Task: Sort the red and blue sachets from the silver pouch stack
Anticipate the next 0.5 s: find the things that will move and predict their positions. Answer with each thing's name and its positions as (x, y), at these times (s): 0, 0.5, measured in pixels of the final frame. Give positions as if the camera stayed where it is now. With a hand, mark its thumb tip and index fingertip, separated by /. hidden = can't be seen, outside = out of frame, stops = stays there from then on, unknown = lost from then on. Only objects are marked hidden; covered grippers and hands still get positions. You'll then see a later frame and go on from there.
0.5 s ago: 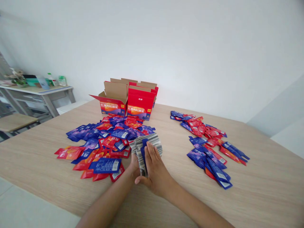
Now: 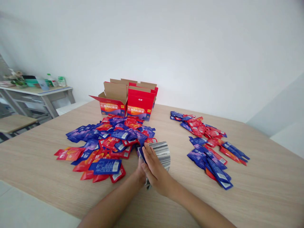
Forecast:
blue sachet: (143, 154) (148, 148)
right hand: (143, 166)/(142, 148) (149, 161)/(148, 141)

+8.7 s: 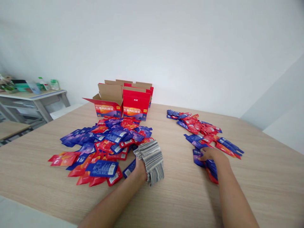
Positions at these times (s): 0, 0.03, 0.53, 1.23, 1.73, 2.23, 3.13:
grey striped cloth-like stack: (152, 161) (152, 161) (152, 159) (158, 174) (136, 150) (148, 166) (136, 148)
blue sachet: hidden hidden (204, 158) (159, 161) (144, 141) (146, 146) (141, 147)
left hand: (146, 147)/(154, 146) (146, 147)/(153, 146) (145, 146)/(155, 145) (153, 148)/(164, 149) (133, 143)/(141, 136) (144, 145)/(155, 142) (133, 143)/(142, 136)
right hand: (200, 158)/(200, 153) (200, 158)/(200, 153) (190, 146)/(191, 147) (156, 142)/(156, 133) (134, 187)/(137, 152) (147, 154)/(145, 140) (133, 183)/(140, 153)

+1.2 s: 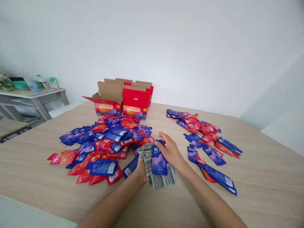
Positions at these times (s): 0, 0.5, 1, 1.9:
grey striped cloth-like stack: (158, 174) (136, 149) (148, 165) (136, 147)
blue sachet: (159, 160) (144, 141) (146, 145) (142, 146)
left hand: (153, 148)/(164, 148) (133, 142)/(141, 135) (144, 145)/(155, 142) (133, 142)/(142, 136)
right hand: (156, 141)/(156, 133) (134, 186)/(137, 152) (147, 153)/(145, 140) (133, 182)/(140, 152)

